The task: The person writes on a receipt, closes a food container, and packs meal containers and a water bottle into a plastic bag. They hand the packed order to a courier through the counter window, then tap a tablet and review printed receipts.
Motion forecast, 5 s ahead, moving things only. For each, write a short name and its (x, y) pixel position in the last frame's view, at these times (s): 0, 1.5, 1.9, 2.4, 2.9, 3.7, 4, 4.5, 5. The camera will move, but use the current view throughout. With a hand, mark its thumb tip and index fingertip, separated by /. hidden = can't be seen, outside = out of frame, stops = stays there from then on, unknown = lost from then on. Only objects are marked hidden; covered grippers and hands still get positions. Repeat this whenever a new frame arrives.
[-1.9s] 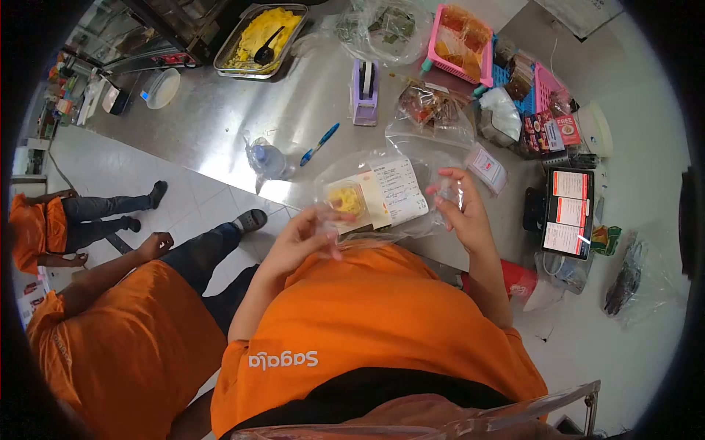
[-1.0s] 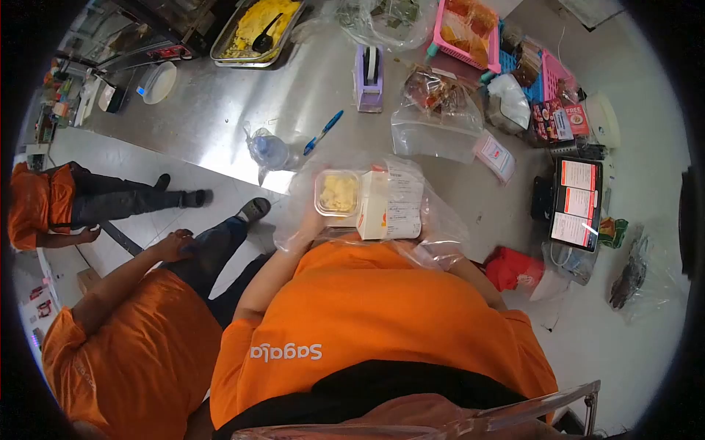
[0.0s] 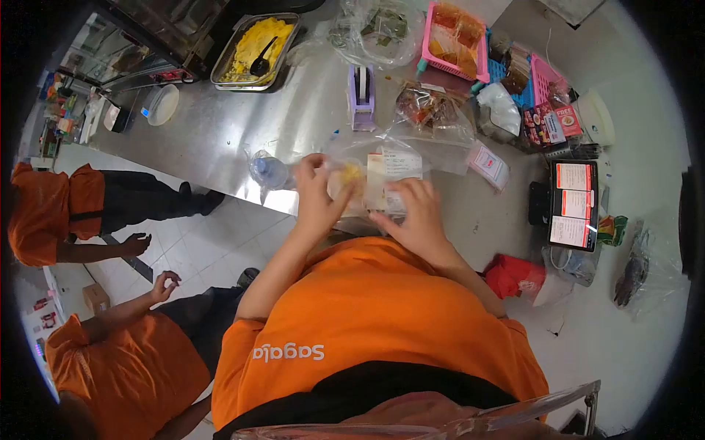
clear plastic bag with meal containers: (372, 183) (360, 189) (370, 162) (288, 201) (270, 256) (409, 200) (415, 198) (423, 196) (428, 192)
left hand: (349, 184)/(331, 163) (377, 244)/(377, 173) (331, 159)/(328, 142) (258, 116)/(285, 111) (213, 156)/(231, 148) (406, 200)/(397, 173) (364, 228)/(359, 211) (347, 217)/(348, 214) (345, 211)/(345, 205)
right hand: (389, 205)/(392, 197) (349, 191)/(359, 139) (390, 258)/(389, 225) (415, 255)/(414, 243) (388, 284)/(377, 283) (433, 206)/(448, 177) (467, 209)/(470, 199) (493, 230)/(490, 205) (497, 212)/(503, 205)

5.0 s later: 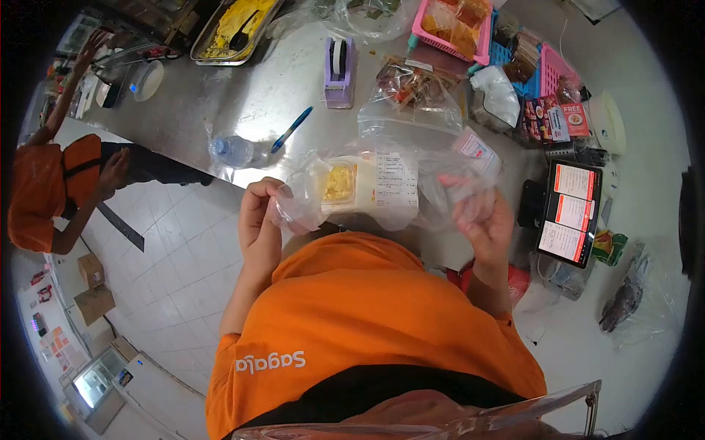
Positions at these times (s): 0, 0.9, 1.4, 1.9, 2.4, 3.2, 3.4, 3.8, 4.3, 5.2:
clear plastic bag with meal containers: (372, 187) (372, 184) (342, 211) (343, 209) (384, 209) (389, 208) (376, 219) (330, 231) (301, 224) (325, 219)
red promo card: (576, 120) (576, 120) (576, 120) (576, 120) (574, 116) (579, 106) (620, 104) (382, 217) (368, 237) (355, 231)
small translucent packet: hidden (511, 94) (533, 89) hidden hidden hidden hidden hidden hidden hidden
left hand: (280, 202)/(279, 196) (282, 243)/(269, 214) (282, 305)/(262, 231) (253, 298)/(264, 206) (248, 282)/(254, 180) (276, 294)/(271, 194) (267, 303)/(263, 197) (237, 317)/(236, 195) (215, 306)/(234, 192) (212, 305)/(240, 188)
right hand: (461, 220)/(470, 212) (513, 97)/(520, 87) (546, 94)/(551, 95) (338, 243)/(345, 242) (584, 125)/(591, 121) (598, 113)/(598, 111) (644, 140)/(635, 129) (412, 251)/(400, 238) (364, 269)/(356, 256) (394, 222)/(391, 212)

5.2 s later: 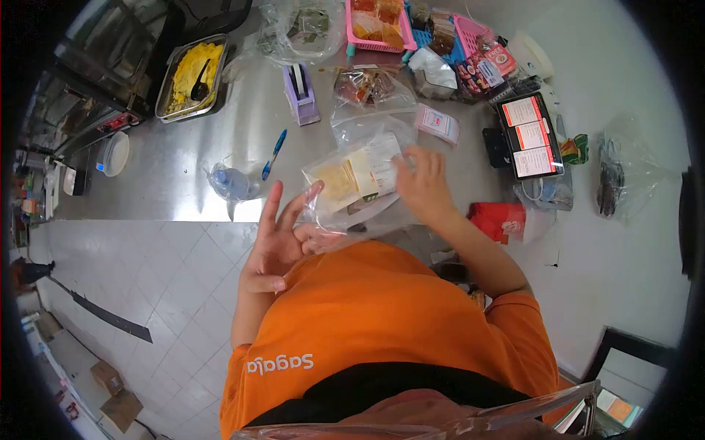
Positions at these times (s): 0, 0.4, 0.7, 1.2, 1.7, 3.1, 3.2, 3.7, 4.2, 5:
clear plastic bag with meal containers: (356, 181) (400, 181) (385, 177) (384, 179) (384, 169) (188, 293) (188, 302) (180, 271) (176, 224) (184, 233)
water bottle in clear plastic: (230, 183) (230, 183) (230, 183) (230, 183) (230, 183) (233, 180) (237, 181) (241, 178) (241, 183) (248, 181)
red promo card: (369, 209) (394, 206) (412, 205) hidden hidden (218, 287) (210, 299) (202, 268) (191, 234) (193, 246)
left hand: (284, 287)/(276, 176) (296, 220)/(281, 114) (308, 252)/(298, 153) (367, 242)/(352, 135) (379, 156)/(374, 134) (139, 334)/(144, 318) (149, 336)/(153, 320) (159, 294)/(165, 284) (142, 233)/(149, 225) (146, 239)/(151, 226)
right hand: (403, 178)/(398, 169) (437, 136)/(436, 125) (426, 179)/(424, 172) (377, 178)/(371, 152) (318, 234)/(318, 191) (216, 158)/(219, 156) (203, 166)/(210, 162) (194, 168)/(203, 166) (208, 176)/(198, 171) (213, 186)/(222, 179)

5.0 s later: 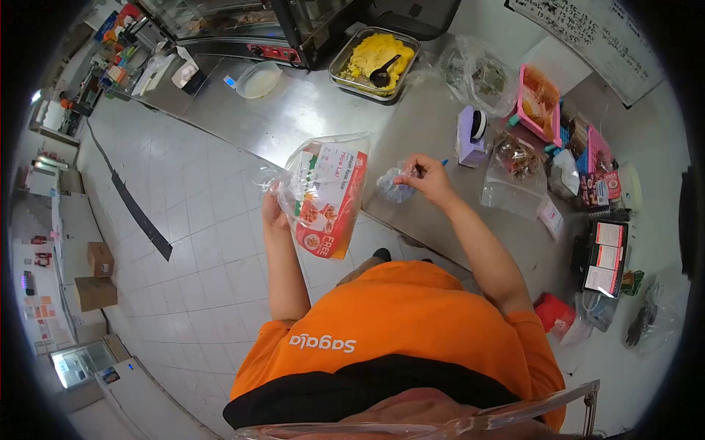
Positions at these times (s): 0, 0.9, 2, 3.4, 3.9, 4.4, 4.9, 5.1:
clear plastic bag with meal containers: (325, 198) (487, 227) (497, 238) (506, 230) (508, 230) (505, 229) (512, 233) (513, 232)
water bottle in clear plastic: (395, 185) (534, 262) (541, 250) stops
red promo card: (331, 214) (493, 259) (504, 263) (507, 261) (508, 262) (506, 261) (515, 262) (517, 261)
thin white zip tie: hidden hidden hidden hidden (593, 222) (591, 228) (551, 234) (540, 239)
left hand: (278, 179)/(293, 171) (487, 212)/(483, 221) (490, 220)/(490, 223) (499, 217)/(499, 217) (501, 217)/(500, 218) (498, 217)/(498, 217) (512, 225)/(506, 224) (515, 221)/(508, 221)
right hand: (398, 178)/(410, 177) (540, 244)/(545, 244) (543, 217)/(542, 208) (587, 191)/(585, 190) (591, 232)/(593, 233) (590, 236)/(592, 237) (547, 250)/(544, 247) (544, 251)/(541, 249)

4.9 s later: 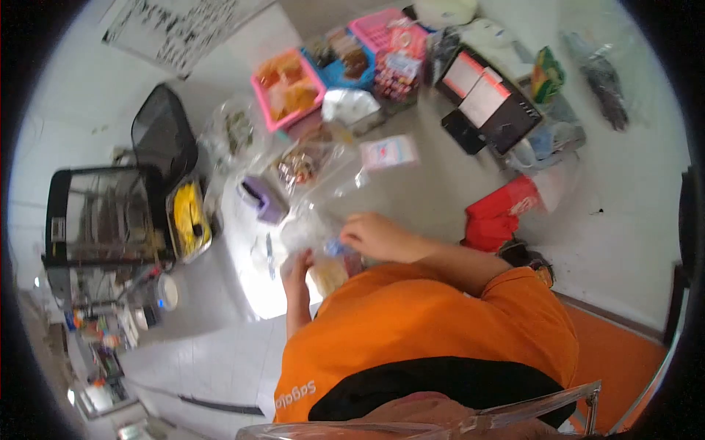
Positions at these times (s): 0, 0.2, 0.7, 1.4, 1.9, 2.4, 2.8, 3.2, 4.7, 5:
clear plastic bag with meal containers: (319, 253) (317, 253) (313, 255) (311, 253) (302, 250) (299, 252) (297, 252) (300, 250) (299, 261) (294, 266)
thin white zip tie: (334, 223) (328, 241) (318, 251) (309, 254) (304, 256) (303, 250) (302, 249) (304, 249) (308, 258) (314, 258)
right hand: (345, 241)/(345, 238) (344, 245)/(345, 243) (339, 251)/(340, 247) (315, 257)/(318, 251) (311, 274)/(307, 270) (304, 255)/(302, 251) (303, 254)/(301, 249) (305, 252)/(301, 248) (310, 258)/(309, 256) (315, 257)/(315, 255)

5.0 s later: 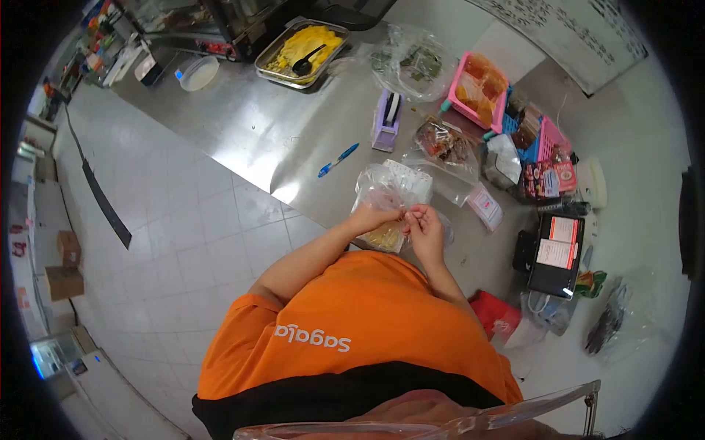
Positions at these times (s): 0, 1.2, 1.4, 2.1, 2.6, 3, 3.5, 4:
clear plastic bag with meal containers: (391, 201) (371, 201) (372, 201) (372, 197) (391, 205) (397, 210) stops
left hand: (401, 212)/(399, 206) (399, 231)/(402, 215) (398, 232)/(403, 215) (392, 235)/(402, 217) (392, 227)/(396, 217) (459, 225)/(460, 208) (492, 428)/(507, 420) outside/(491, 433)
right hand: (409, 215)/(409, 213) (388, 124)/(387, 126) (395, 127)/(393, 126) (389, 127)/(411, 119) (418, 152)/(441, 135) (507, 436)/(518, 439) outside unknown

